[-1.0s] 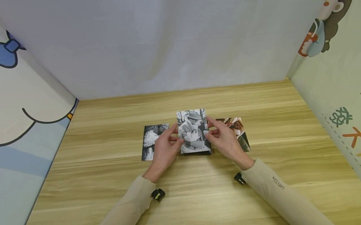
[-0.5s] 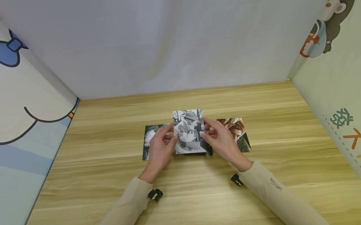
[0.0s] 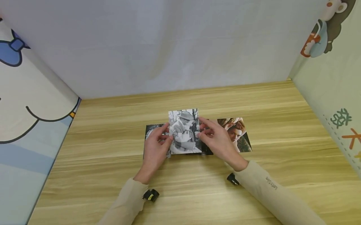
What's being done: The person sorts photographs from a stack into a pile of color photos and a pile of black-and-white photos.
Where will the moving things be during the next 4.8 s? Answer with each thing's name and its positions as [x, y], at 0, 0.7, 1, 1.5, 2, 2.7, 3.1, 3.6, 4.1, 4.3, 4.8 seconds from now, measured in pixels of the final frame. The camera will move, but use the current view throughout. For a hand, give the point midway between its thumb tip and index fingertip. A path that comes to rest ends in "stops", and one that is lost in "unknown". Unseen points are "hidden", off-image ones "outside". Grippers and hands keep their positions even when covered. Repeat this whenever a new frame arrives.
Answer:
black-and-white photo of a person in a hat: [185, 131] [176, 131] [172, 131] [166, 132] [161, 134] [158, 136] [158, 138] stops
left hand: [169, 129] [161, 130] [157, 130] [152, 131] [147, 132] [145, 134] [145, 134] stops
right hand: [195, 125] [186, 125] [182, 124] [176, 125] [171, 126] [169, 130] [169, 131] [169, 132] stops

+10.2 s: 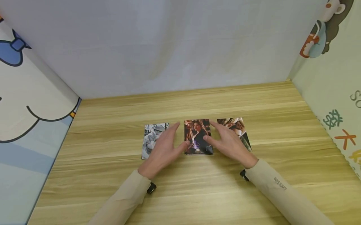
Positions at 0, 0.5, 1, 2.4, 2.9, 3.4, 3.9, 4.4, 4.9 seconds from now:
left hand: [181, 130] [184, 131] [185, 132] [188, 134] [188, 135] [186, 133] [183, 132] [184, 135] [185, 135]

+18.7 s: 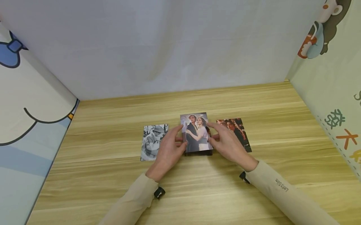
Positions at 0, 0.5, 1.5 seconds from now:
color photo of an embracing couple: [196, 132] [196, 131] [204, 129]
right hand: [204, 130] [205, 129] [214, 129]

